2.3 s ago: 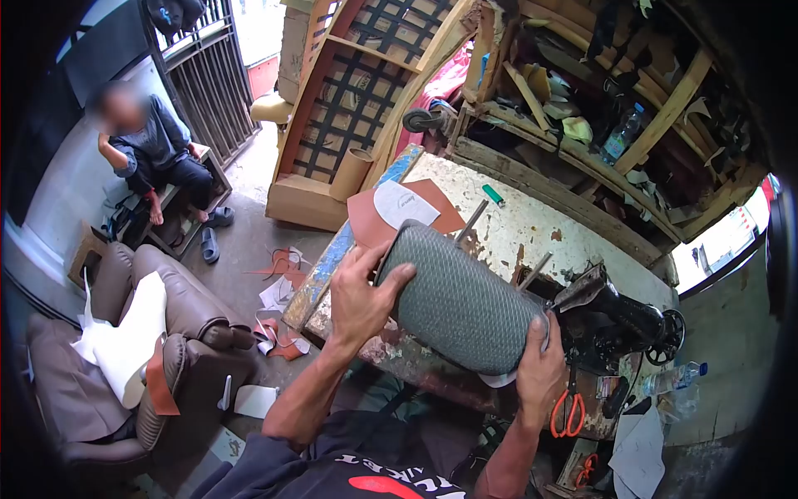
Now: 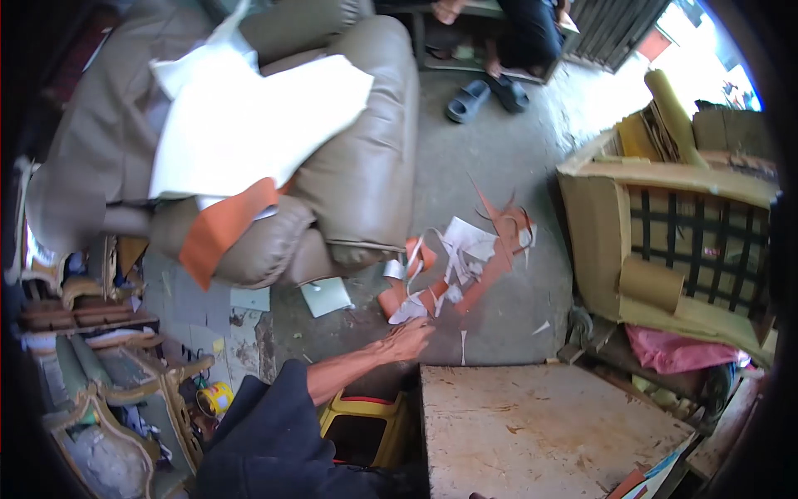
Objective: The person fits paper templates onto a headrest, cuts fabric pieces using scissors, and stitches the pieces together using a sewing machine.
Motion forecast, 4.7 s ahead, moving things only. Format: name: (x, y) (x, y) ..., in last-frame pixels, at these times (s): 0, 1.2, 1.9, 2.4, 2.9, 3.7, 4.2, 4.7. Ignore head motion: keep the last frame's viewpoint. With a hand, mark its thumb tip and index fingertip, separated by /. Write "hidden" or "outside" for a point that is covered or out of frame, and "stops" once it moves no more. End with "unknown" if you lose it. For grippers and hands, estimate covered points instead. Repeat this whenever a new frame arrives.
long brown leather strip with white backing: (224, 228) outside outside outside outside outside stops

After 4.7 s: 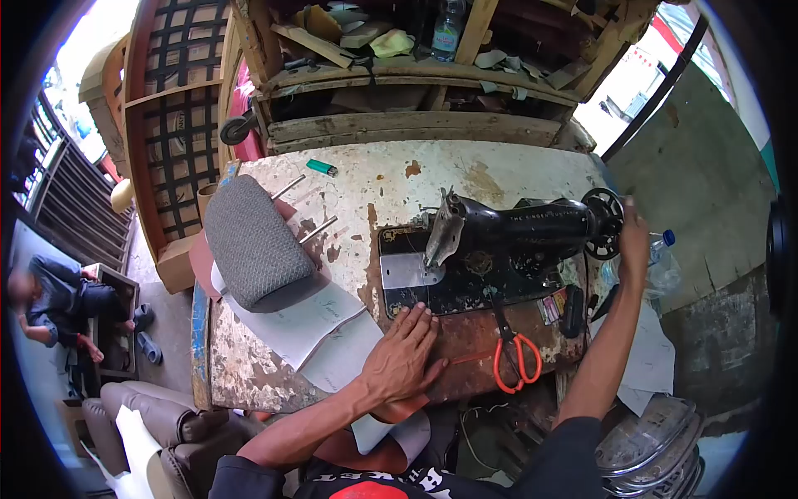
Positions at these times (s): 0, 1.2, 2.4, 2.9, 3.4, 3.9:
left hand: (442, 360)/(434, 319) (445, 392)/(430, 386) (390, 327)/(364, 353) (403, 317)/(370, 348) (413, 294)/(384, 326) (424, 234)/(398, 266)
right hand: (631, 202)/(620, 207) (472, 293)/(481, 276) (404, 311)/(409, 278) (471, 308)/(489, 279) (439, 272)/(443, 262) (428, 331)/(435, 301)

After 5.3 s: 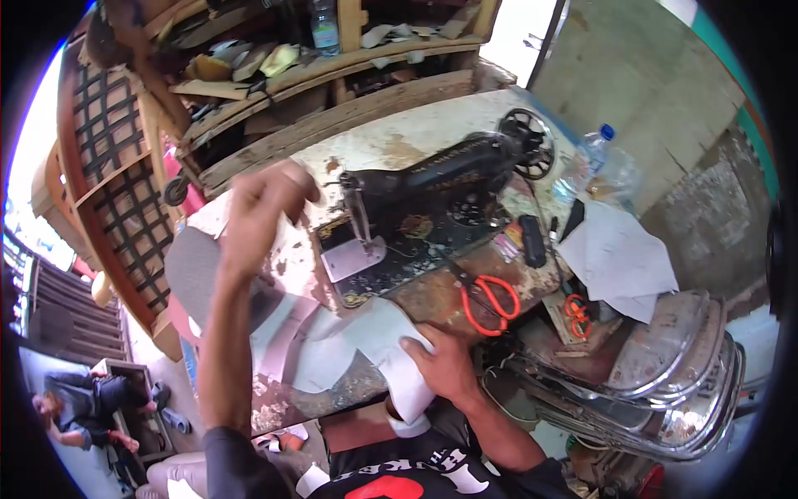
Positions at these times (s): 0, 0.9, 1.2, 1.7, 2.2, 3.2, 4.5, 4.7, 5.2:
left hand: (304, 175)/(312, 198) (354, 327)/(357, 318) (354, 323)/(356, 313) (367, 298)/(371, 285) (380, 303)/(371, 283) (395, 296)/(384, 268) stops
right hand: (405, 339)/(410, 330) (405, 359)/(395, 340) (404, 364)/(393, 343) (408, 346)/(399, 325) (409, 348)/(397, 322) (412, 338)/(402, 314) (407, 336)/(398, 316) stops

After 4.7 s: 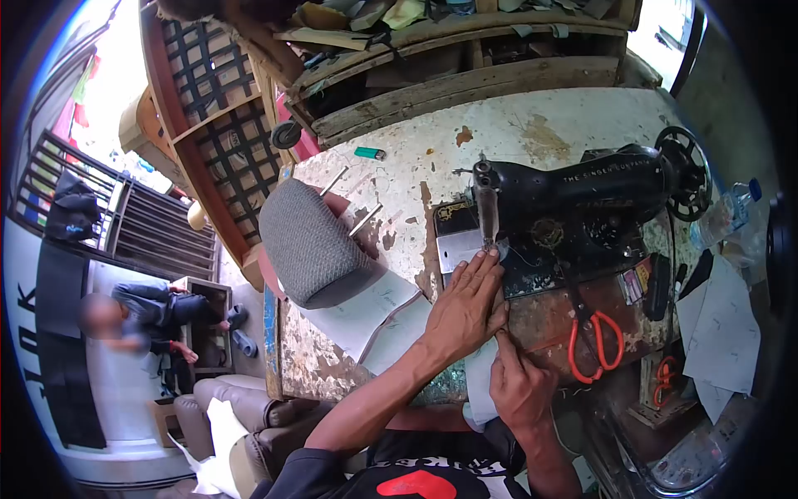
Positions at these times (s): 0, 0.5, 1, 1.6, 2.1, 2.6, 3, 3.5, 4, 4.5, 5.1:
grey headrest with metal posts: (312, 245) (312, 245) (312, 245) (312, 245) (312, 245) (296, 243) (314, 306) (326, 345) (295, 376) (301, 376) (299, 357)
long brown leather strip with white backing: (480, 359) (485, 359) (485, 356) (484, 358) (483, 330) (477, 354) (472, 355) (397, 434) (262, 423) (282, 480) (295, 392)
right hand: (503, 355)/(503, 333) (503, 353)/(505, 330) (504, 353)/(506, 329) (505, 353)/(506, 331) (504, 350)/(514, 327) (497, 379)/(505, 355) (497, 354)/(490, 337) (449, 480)/(442, 476) (266, 396)/(236, 386) (307, 479)/(273, 482) (290, 365)/(303, 355)

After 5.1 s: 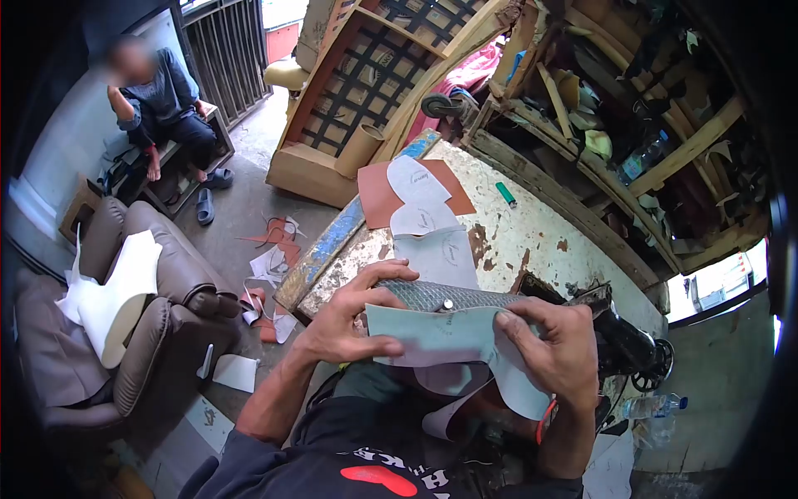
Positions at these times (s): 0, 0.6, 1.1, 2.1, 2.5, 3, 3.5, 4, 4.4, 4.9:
grey headrest with metal posts: (446, 306) (457, 333) (452, 298) (445, 302) (476, 302) (464, 300) (463, 284) (452, 287) stops
long brown leather strip with white backing: (449, 337) (456, 326) (458, 326) (434, 329) (480, 327) (485, 327) (496, 325) (513, 316) stops
orange-handled scissors: (546, 418) (546, 418) (546, 418) (546, 418) (546, 418) (546, 418) (546, 418) (551, 409) (546, 413) (527, 391)
left hand: (401, 353)/(406, 321) (400, 306)/(406, 299) (410, 318)/(401, 303) (514, 386)/(534, 357) (499, 373)/(524, 327) (496, 383)/(534, 341) (500, 359)/(541, 326) (504, 353)/(538, 323) (501, 351)/(538, 320) (502, 357)/(541, 327)
right hand: (502, 317)/(504, 315) (519, 314)/(533, 296) (505, 317)/(525, 265) (497, 311)/(526, 267) (532, 338)/(568, 259) (553, 310)/(567, 302) (568, 322)/(585, 304) (561, 427)/(575, 414) (545, 436)/(551, 419) (536, 406)/(528, 399)

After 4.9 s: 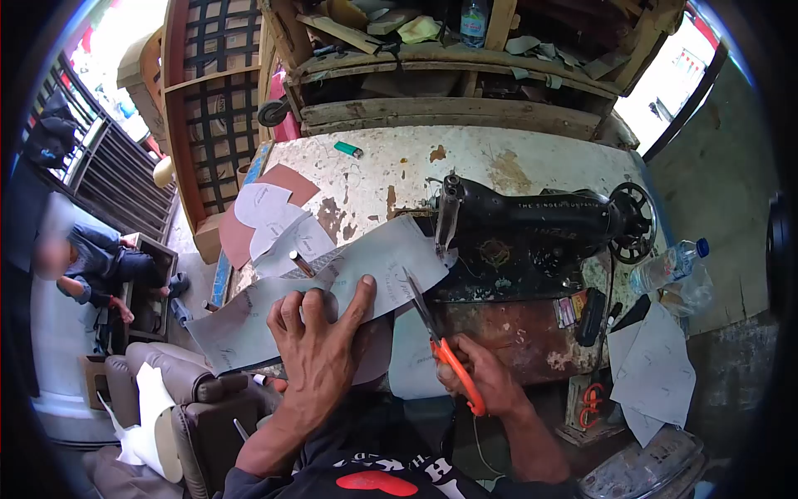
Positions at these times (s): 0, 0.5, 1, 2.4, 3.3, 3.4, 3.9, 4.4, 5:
grey headrest with metal posts: (314, 277) (318, 272) (327, 273) (281, 227) stops
long brown leather strip with white backing: (327, 294) (325, 293) (313, 298) (394, 365) (480, 379) (492, 387) (350, 370) (382, 353) (374, 355)
orange-handled scissors: (443, 347) (439, 344) (430, 323) hidden (468, 313) stops
rounded white-backed fabric panel: (372, 349) (372, 349) (372, 349) hidden (305, 331) (291, 329) (280, 322) stops
left hand: (361, 332)/(367, 285) (359, 330)/(365, 282) (361, 330)/(364, 288) (332, 349)/(332, 320) (291, 311)/(293, 282) (281, 312)/(284, 287) (301, 375)/(297, 348) (380, 377)/(384, 346) (381, 391)/(391, 364)
right hand: (430, 372)/(437, 360) (428, 376)/(433, 359) (416, 352)/(420, 337) (411, 375)/(414, 345) (576, 386)/(575, 373) (562, 399)/(570, 383) (351, 371)/(363, 363) (406, 362)/(419, 347) (410, 369)/(418, 351)

